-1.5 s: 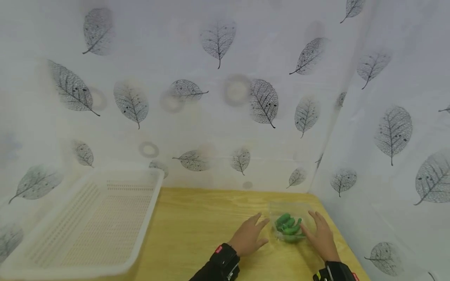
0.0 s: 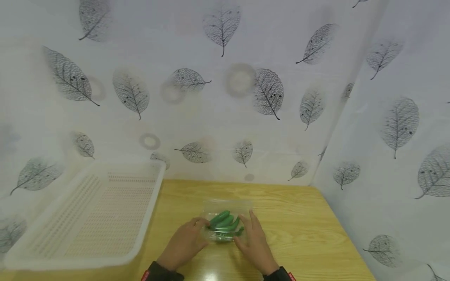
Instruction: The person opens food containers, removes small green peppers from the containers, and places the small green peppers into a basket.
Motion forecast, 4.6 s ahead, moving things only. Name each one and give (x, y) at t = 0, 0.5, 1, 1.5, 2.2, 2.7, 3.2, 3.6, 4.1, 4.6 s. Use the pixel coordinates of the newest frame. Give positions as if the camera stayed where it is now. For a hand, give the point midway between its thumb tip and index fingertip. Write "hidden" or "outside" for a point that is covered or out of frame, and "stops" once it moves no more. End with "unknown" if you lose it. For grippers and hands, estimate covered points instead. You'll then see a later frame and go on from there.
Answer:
small green pepper: (219, 218) (209, 219) stops
left hand: (209, 236) (200, 227) (199, 227) (200, 229) (199, 226) (198, 225) (199, 228) stops
right hand: (237, 228) (211, 231) (202, 233) (204, 233) (202, 233) (203, 234) (204, 236) (201, 236) stops

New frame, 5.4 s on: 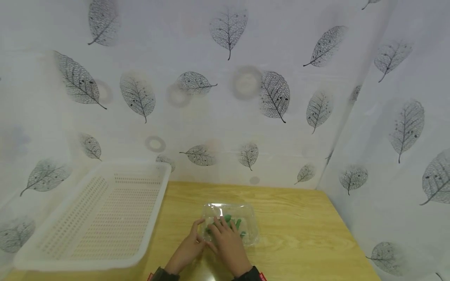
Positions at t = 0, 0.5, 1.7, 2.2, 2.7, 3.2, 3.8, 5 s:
clear plastic clamshell container: (230, 225) (231, 223) (227, 225) (222, 226) (221, 225) (221, 226) (222, 227) (230, 235)
left hand: (205, 232) (207, 231) (201, 230) (202, 227) (196, 227) (196, 228) (197, 229) (201, 244)
right hand: (207, 235) (210, 236) (208, 237) (228, 230) (234, 226) (238, 226) (241, 226) (257, 211)

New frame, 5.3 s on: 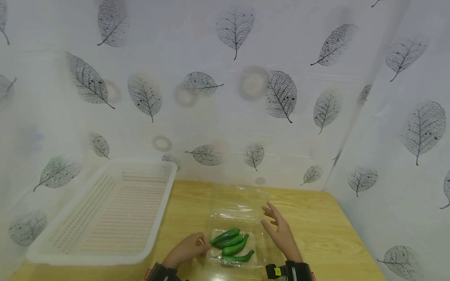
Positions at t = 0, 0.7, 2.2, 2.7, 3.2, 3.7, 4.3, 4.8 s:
small green pepper: (226, 236) (226, 236) (231, 235) (233, 237) (233, 237) (237, 234) (225, 220) (196, 197)
left hand: (207, 249) (208, 255) (231, 236) (231, 241) (232, 243) (236, 238) (221, 221) (196, 199)
right hand: (264, 211) (253, 224) (254, 233) stops

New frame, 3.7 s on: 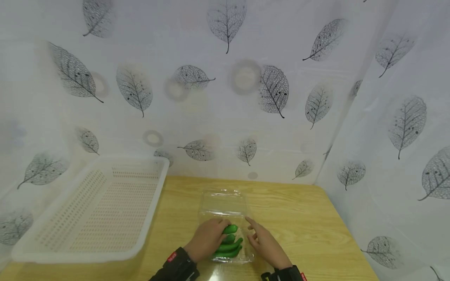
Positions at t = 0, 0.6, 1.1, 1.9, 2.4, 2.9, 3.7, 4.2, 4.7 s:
small green pepper: (226, 229) (213, 213) (186, 192) (156, 169) (146, 170) (143, 178) (146, 186) stops
left hand: (228, 233) (213, 216) (188, 195) (158, 171) (145, 173) (141, 181) (142, 189) stops

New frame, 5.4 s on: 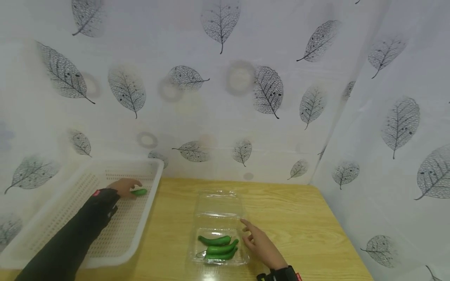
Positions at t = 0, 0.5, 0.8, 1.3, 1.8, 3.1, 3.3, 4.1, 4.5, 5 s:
left hand: (137, 194) (145, 184) (157, 186) (190, 207) (216, 228) (223, 244) stops

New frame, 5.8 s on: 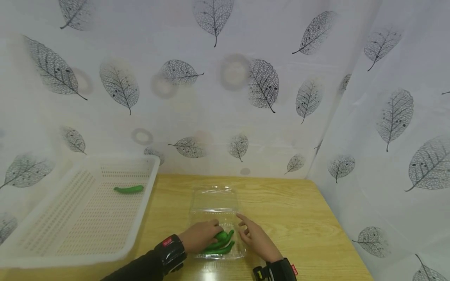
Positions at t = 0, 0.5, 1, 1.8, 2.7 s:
small green pepper: (219, 236) (220, 233) (217, 228) (188, 195) (132, 165)
left hand: (220, 239) (221, 238) (218, 232) (191, 198) (134, 167)

